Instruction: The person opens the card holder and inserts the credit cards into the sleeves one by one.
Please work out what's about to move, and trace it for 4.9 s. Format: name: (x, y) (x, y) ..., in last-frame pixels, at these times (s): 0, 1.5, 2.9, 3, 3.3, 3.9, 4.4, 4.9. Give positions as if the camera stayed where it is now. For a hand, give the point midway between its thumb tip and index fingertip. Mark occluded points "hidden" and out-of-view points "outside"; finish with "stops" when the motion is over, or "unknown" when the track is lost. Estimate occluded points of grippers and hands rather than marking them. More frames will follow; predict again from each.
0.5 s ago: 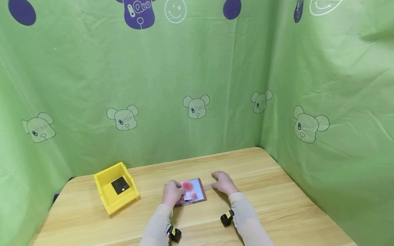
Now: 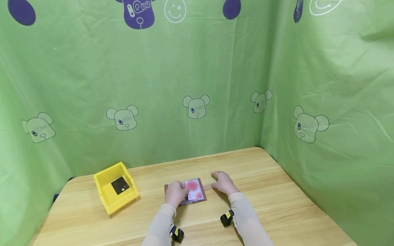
pink and white credit card: (194, 189) (195, 189) (199, 187) (199, 187) (199, 187) (197, 188) (185, 190) (177, 192)
left hand: (196, 190) (202, 200) (209, 192) (209, 192) (210, 191) (208, 190) (196, 188) (184, 196)

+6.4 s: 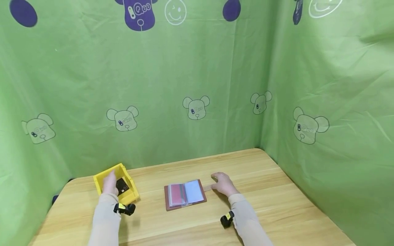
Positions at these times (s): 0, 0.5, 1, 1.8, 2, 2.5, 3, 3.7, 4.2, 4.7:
black credit card: (121, 186) (123, 185) (124, 186) (116, 169) (124, 165) (160, 173) (179, 184) (188, 188) (189, 185) (192, 182)
left hand: (123, 171) (122, 173) (127, 179) (119, 168) (126, 165) (163, 171) (182, 181) (191, 182) (185, 176) (175, 186)

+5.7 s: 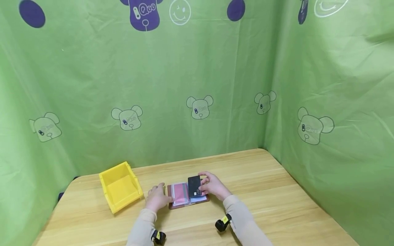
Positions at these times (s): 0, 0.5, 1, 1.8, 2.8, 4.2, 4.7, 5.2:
brown leather card holder: (188, 194) (188, 194) (188, 194) (187, 194) (188, 194) (197, 188) stops
black credit card: (195, 187) (194, 188) (192, 190) (183, 192) (181, 193) hidden hidden hidden
left hand: (179, 190) (179, 190) (179, 190) (181, 197) (181, 197) (207, 190) (210, 199) (210, 199)
right hand: (208, 180) (207, 182) (206, 185) (199, 187) (204, 183) (219, 183) (214, 183) (210, 186)

